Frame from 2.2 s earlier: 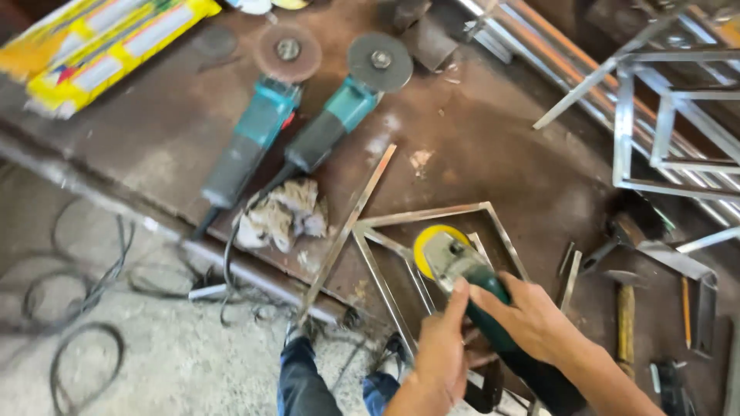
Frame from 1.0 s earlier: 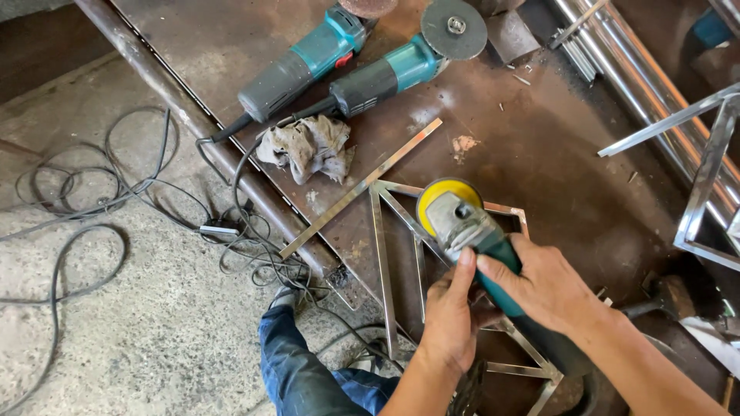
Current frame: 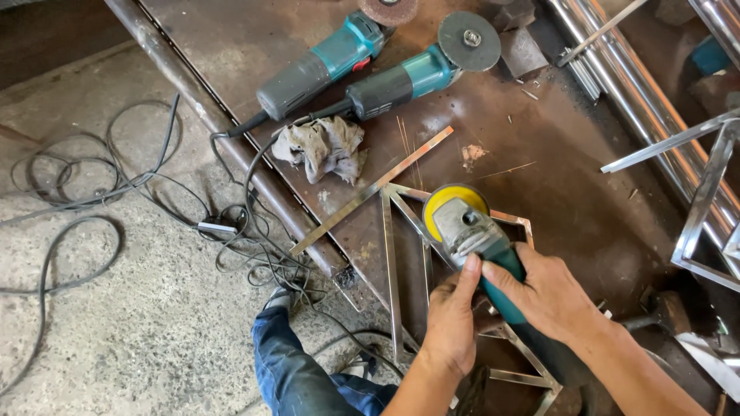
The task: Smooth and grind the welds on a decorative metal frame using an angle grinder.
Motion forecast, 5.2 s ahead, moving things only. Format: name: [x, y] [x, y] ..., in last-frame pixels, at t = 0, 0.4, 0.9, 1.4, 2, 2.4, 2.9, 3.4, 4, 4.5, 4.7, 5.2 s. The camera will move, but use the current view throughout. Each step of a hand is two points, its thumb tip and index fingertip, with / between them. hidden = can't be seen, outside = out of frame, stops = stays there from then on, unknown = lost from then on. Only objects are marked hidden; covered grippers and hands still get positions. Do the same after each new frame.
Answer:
dark green angle grinder with yellow disc: [504, 275] [509, 280] [507, 280] [508, 287] [478, 341] [455, 352] [450, 385] [417, 377] [403, 364] [405, 351] [423, 349] [527, 323]
left hand: [470, 260]/[497, 270] [474, 260]/[499, 272] [472, 261]/[499, 272] [474, 262]/[498, 283] [470, 305]/[465, 353] [467, 327]/[443, 370] [460, 353]/[438, 388] [433, 347]/[421, 362] [419, 338]/[413, 354] [419, 329]/[420, 339] [440, 328]/[431, 345] [562, 285]/[528, 320]
right hand: [492, 273]/[508, 273] [497, 273]/[510, 274] [494, 277]/[513, 276] [498, 279]/[513, 288] [486, 321]/[470, 349] [477, 346]/[447, 368] [467, 379]/[442, 393] [414, 406]/[409, 411] [395, 409]/[385, 409] [395, 385]/[383, 386] [429, 373]/[412, 379] [552, 316]/[518, 343]

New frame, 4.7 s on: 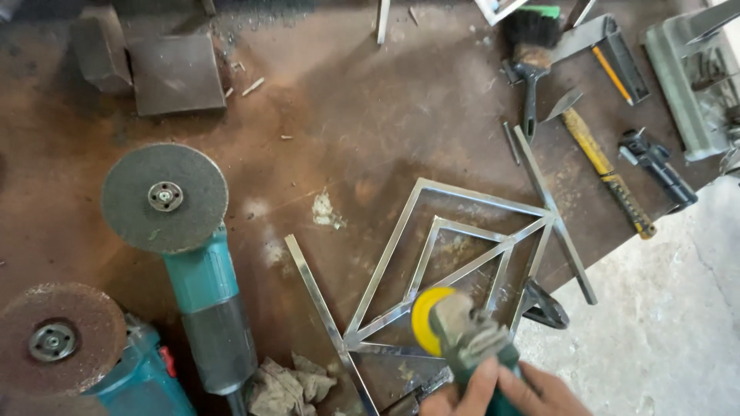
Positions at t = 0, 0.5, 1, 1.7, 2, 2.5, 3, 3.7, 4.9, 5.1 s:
dark green angle grinder with yellow disc: [483, 367] [517, 303] [516, 298] [523, 299] [523, 303] [518, 290] [504, 251] [493, 234] [524, 220] [513, 194]
left hand: [485, 372]/[486, 367] [499, 257]/[511, 294] [497, 251]/[514, 284] [500, 242]/[516, 286] [500, 258]/[516, 292] [494, 246]/[510, 277] [477, 198]/[492, 238] [463, 185]/[486, 218] [495, 194]/[498, 204] [509, 186]/[494, 192]
right hand: [505, 370]/[492, 365] [514, 268]/[520, 302] [516, 263]/[524, 294] [516, 253]/[517, 292] [518, 269]/[530, 300] [512, 257]/[523, 285] [495, 211]/[507, 240] [483, 195]/[500, 223] [494, 167]/[493, 207] [484, 139]/[485, 182]

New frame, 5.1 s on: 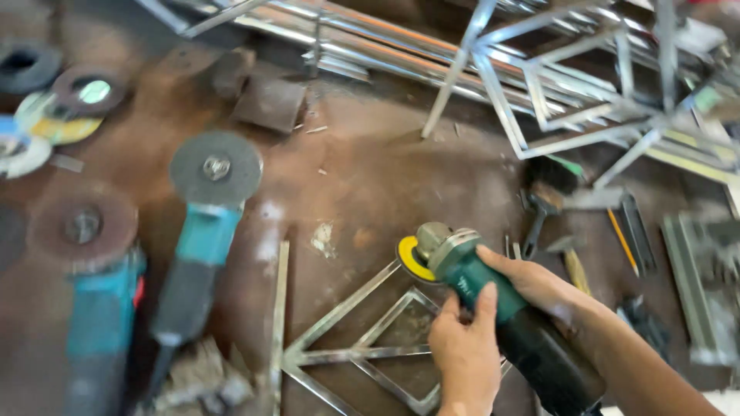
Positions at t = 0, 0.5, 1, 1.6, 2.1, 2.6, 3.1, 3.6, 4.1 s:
dark green angle grinder with yellow disc: [499, 305] [503, 248] [496, 232] [493, 232] [484, 253] [477, 278] [479, 295] [500, 301] [495, 277]
left hand: [493, 291]/[483, 296] [517, 255]/[477, 257] [512, 245]/[473, 246] [508, 246]/[474, 248] [478, 256]/[472, 264] [463, 275]/[483, 297] [460, 286]/[478, 307] [527, 317]/[477, 311] [515, 294]/[482, 303]
right hand: [490, 251]/[482, 290] [501, 237]/[478, 205] [485, 219]/[465, 188] [481, 210]/[468, 199] [467, 205]/[464, 242] [459, 252]/[473, 279] [461, 259]/[474, 287] [493, 257]/[476, 273] [481, 237]/[466, 241]

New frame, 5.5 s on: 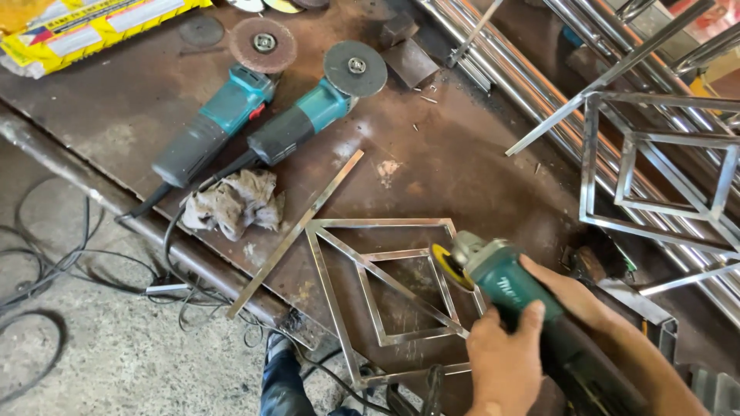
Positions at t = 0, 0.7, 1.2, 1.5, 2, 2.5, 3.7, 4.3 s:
dark green angle grinder with yellow disc: [532, 312] [486, 412] outside outside outside outside outside outside
left hand: [535, 311]/[521, 324] [458, 384]/outside outside outside outside outside outside outside
right hand: [529, 261]/[515, 287] [488, 383]/[485, 391] outside outside [444, 415]/outside [448, 415]/outside outside outside

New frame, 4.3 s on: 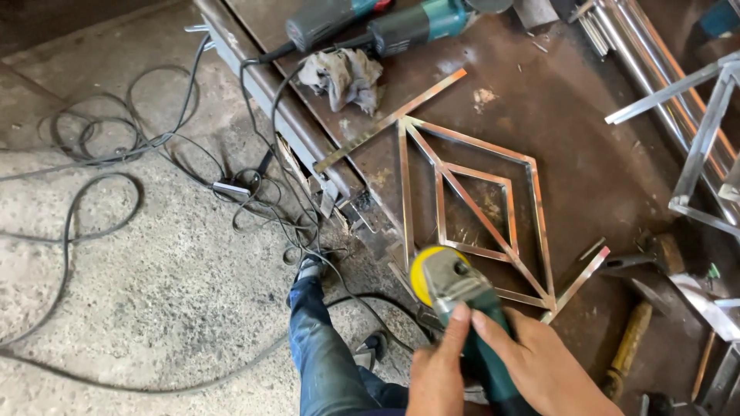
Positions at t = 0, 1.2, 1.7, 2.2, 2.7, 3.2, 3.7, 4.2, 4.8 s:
dark green angle grinder with yellow disc: [486, 342] [478, 345] [482, 352] [456, 390] [416, 408] [361, 397] [335, 347] [343, 337] [353, 277]
left hand: [462, 309]/[465, 344] [467, 320]/[474, 359] [462, 333]/[465, 371] [459, 347]/[448, 397] [429, 374]/[401, 412] outside/[357, 395] [349, 386]/[350, 331] [350, 376]/[346, 321] [339, 290]/[358, 263]
right hand: [481, 319]/[488, 343] [484, 326]/[487, 339] [485, 345]/[486, 353] [472, 372]/[462, 388] [435, 396]/[415, 414] outside/[368, 394] [339, 372]/[355, 364] [364, 373]/[357, 331] [352, 321]/[361, 279]

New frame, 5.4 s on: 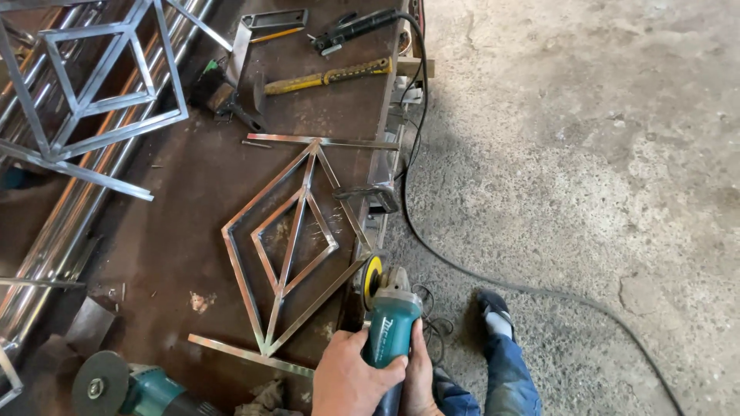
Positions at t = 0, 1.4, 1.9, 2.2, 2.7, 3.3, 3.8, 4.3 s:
dark green angle grinder with yellow disc: [391, 341] [460, 288] [465, 268] [455, 262] [451, 263] [452, 262] [451, 256] [438, 244]
left hand: [402, 366]/[373, 345] [464, 294]/[460, 297] [418, 265]/[462, 260] [411, 274]/[454, 254] [405, 276]/[452, 250] [405, 271]/[449, 248] [407, 265]/[449, 246] [399, 268]/[433, 236]
right hand: [422, 326]/[391, 326] [467, 250]/[457, 288] [442, 258]/[469, 261] [433, 262]/[464, 256] [430, 262]/[465, 254] [429, 257]/[463, 251] [430, 253]/[463, 250] [414, 250]/[441, 233]

